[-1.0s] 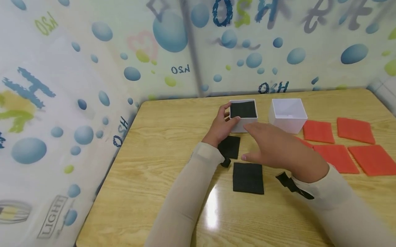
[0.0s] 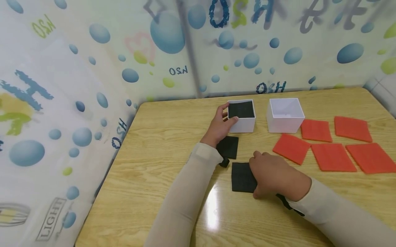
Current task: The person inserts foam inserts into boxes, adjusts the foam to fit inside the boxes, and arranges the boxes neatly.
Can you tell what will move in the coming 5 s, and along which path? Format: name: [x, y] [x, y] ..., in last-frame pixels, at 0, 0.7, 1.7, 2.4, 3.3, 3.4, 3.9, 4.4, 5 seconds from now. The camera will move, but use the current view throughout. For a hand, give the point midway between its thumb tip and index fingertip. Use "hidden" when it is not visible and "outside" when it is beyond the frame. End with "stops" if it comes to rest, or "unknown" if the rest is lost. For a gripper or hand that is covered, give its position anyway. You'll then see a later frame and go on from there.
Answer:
black foam square: [246, 177] [247, 173] [242, 154] [244, 137] [244, 112] [244, 113] [245, 109] [243, 110] [241, 109]
right hand: [250, 182] [252, 174] [246, 153] [248, 137] [248, 112] [248, 112] [250, 110] [249, 112] [245, 116]

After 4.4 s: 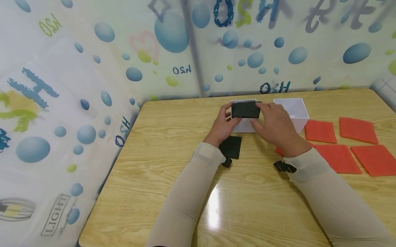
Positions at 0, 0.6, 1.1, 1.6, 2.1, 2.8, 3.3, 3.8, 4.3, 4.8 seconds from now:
right hand: [252, 112] [248, 116] [243, 120] [240, 124] [240, 125] [240, 126] [241, 126] [240, 126] [239, 123] [231, 141]

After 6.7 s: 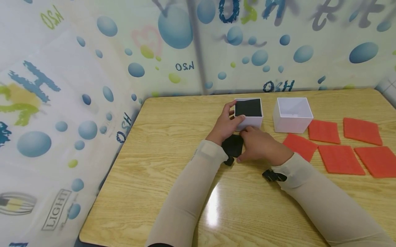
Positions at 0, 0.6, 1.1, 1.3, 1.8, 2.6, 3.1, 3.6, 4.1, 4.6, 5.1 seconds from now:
black foam square: [233, 145] [234, 144] [237, 141] [238, 141] [246, 138] [258, 127] [259, 114] [256, 106] [253, 106] [250, 107] [249, 107]
right hand: [235, 148] [237, 146] [242, 140] [243, 139] [248, 132] [263, 119] [266, 108] [261, 103] [259, 103] [254, 107] [253, 110]

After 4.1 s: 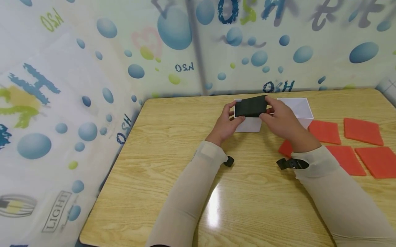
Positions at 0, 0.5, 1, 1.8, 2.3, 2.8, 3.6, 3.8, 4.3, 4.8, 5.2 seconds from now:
right hand: [259, 103] [253, 108] [253, 110] [247, 121] [244, 122] [244, 124] [245, 125] [245, 125] [244, 124] [249, 122] [280, 127]

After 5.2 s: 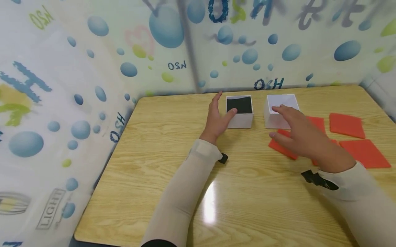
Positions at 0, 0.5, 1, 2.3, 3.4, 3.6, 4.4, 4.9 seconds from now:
red foam square: [283, 145] [283, 145] [283, 145] [283, 145] [292, 137] [292, 137] [302, 131] [305, 126]
left hand: [226, 99] [263, 95] [284, 100] [269, 104] stops
right hand: [268, 122] [292, 113] [301, 111] [292, 136] [292, 152] [292, 152] [297, 141] [301, 132]

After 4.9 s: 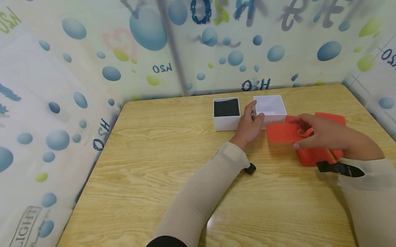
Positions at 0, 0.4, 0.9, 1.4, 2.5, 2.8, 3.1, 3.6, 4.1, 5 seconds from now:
red foam square: [285, 133] [286, 126] [279, 104] [271, 103] [270, 103] [269, 103] [268, 103] [266, 103] [267, 102] [266, 106]
right hand: [287, 133] [291, 124] [285, 103] [276, 99] [277, 99] [275, 99] [275, 98] [265, 109] [258, 114] [261, 116]

